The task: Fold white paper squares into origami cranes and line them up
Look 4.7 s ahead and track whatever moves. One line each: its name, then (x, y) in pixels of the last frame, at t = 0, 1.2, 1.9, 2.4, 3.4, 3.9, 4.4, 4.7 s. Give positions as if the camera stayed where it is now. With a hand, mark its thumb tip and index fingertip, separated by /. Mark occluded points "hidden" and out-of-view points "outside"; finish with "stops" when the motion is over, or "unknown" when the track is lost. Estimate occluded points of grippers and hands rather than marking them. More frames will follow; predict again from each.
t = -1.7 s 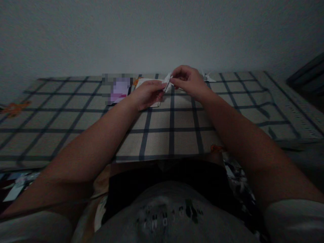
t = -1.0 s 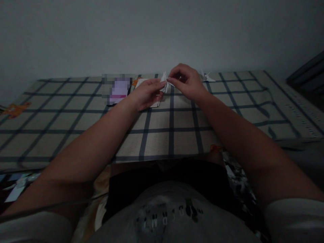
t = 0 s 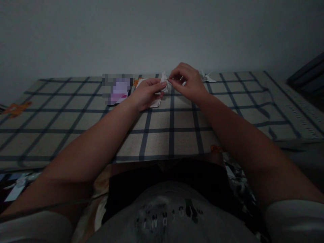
left hand: (170, 81)/(164, 87) (166, 77)/(163, 81) (163, 75)/(159, 80) (165, 76)/(163, 79) (164, 74)/(162, 76) (164, 76)/(161, 79) (159, 70)/(156, 74) (157, 69)/(155, 73)
right hand: (167, 80)/(169, 82) (167, 82)/(166, 83) (166, 83)/(167, 85) (163, 89)/(164, 88) (166, 85)/(173, 86) (166, 87)/(173, 87) (166, 78)/(175, 82) (167, 76)/(176, 81)

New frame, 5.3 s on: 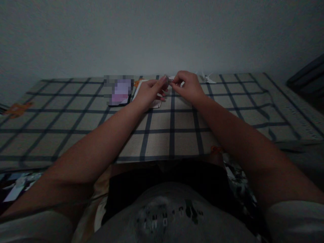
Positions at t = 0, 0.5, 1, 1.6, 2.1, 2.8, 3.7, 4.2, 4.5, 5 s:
left hand: (166, 74)/(165, 88) (162, 73)/(165, 85) (164, 76)/(165, 82) (165, 86)/(166, 86) (169, 80)/(167, 86) (167, 81)/(166, 86) (166, 84)/(164, 87) stops
right hand: (170, 84)/(174, 86) (167, 85)/(171, 87) (166, 83)/(169, 78) (167, 82)/(167, 84) (168, 84)/(167, 86) (167, 81)/(169, 84) (167, 82)/(169, 84) (170, 76)/(171, 80) (173, 73)/(174, 77) (171, 76)/(174, 76)

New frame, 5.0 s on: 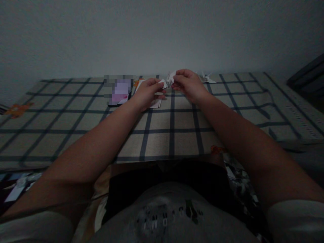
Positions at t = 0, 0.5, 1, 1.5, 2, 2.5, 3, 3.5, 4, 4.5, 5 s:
white origami crane: (169, 82) (168, 85) (167, 83) (167, 81) (168, 82) (167, 78) (167, 85) (164, 87) (163, 89) (163, 90) (165, 88)
left hand: (165, 83)/(163, 85) (166, 86)/(164, 87) (165, 82)/(163, 83) (164, 82)/(164, 83) (164, 79)/(161, 84) (161, 77)/(160, 81) (168, 83)/(165, 82) (163, 77)/(162, 83) (165, 80)/(160, 85) stops
right hand: (171, 76)/(174, 76) (171, 83)/(172, 86) (169, 79)/(173, 83) (172, 78)/(174, 79) (169, 78)/(173, 81) (171, 75)/(173, 77) (167, 81)/(173, 84) (166, 83)/(172, 85) (165, 90)/(166, 90) (161, 89)/(165, 87) (165, 87)/(166, 85)

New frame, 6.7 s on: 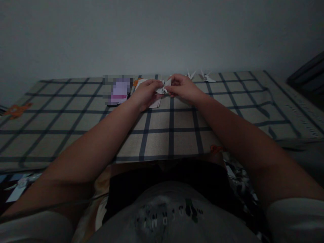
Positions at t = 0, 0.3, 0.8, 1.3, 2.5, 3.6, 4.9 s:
white origami crane: (164, 88) (165, 88) (165, 89) (164, 89) (165, 76) (170, 80) (172, 87)
left hand: (163, 84)/(162, 85) (164, 86)/(162, 85) (164, 85)/(162, 85) (165, 82)/(163, 86) (157, 75)/(158, 78) (155, 81)/(157, 82) (163, 85)/(164, 90)
right hand: (162, 89)/(167, 85) (163, 90)/(167, 86) (162, 90)/(167, 86) (163, 90)/(167, 86) (173, 72)/(173, 75) (178, 76)/(179, 75) (174, 93)/(176, 89)

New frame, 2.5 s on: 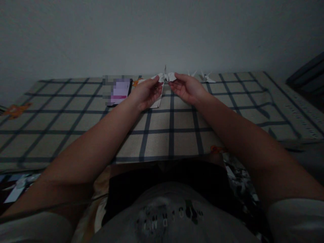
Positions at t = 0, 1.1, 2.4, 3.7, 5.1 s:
white origami crane: (166, 77) (170, 81) (172, 87) (165, 80) (166, 83)
left hand: (158, 76)/(158, 78) (155, 81)/(157, 82) (163, 85)/(164, 91) (159, 80)/(157, 73) (165, 86)/(166, 78)
right hand: (173, 73)/(173, 76) (178, 77)/(179, 76) (174, 94)/(176, 89) (168, 84)/(164, 83) (169, 83)/(165, 83)

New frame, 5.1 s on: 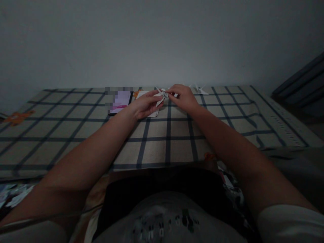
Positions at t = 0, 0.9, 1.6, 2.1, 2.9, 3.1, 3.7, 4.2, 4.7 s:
left hand: (163, 98)/(164, 91) (164, 97)/(163, 88) (163, 97)/(163, 89) (163, 99)/(162, 89) (159, 92)/(159, 84) (159, 93)/(159, 85) (158, 95)/(158, 88) stops
right hand: (167, 95)/(163, 95) (167, 97)/(164, 99) (167, 95)/(164, 98) (166, 97)/(161, 99) (167, 95)/(163, 95) (167, 94)/(163, 94) (166, 96)/(164, 95) (170, 92)/(169, 90) (167, 97)/(164, 95)

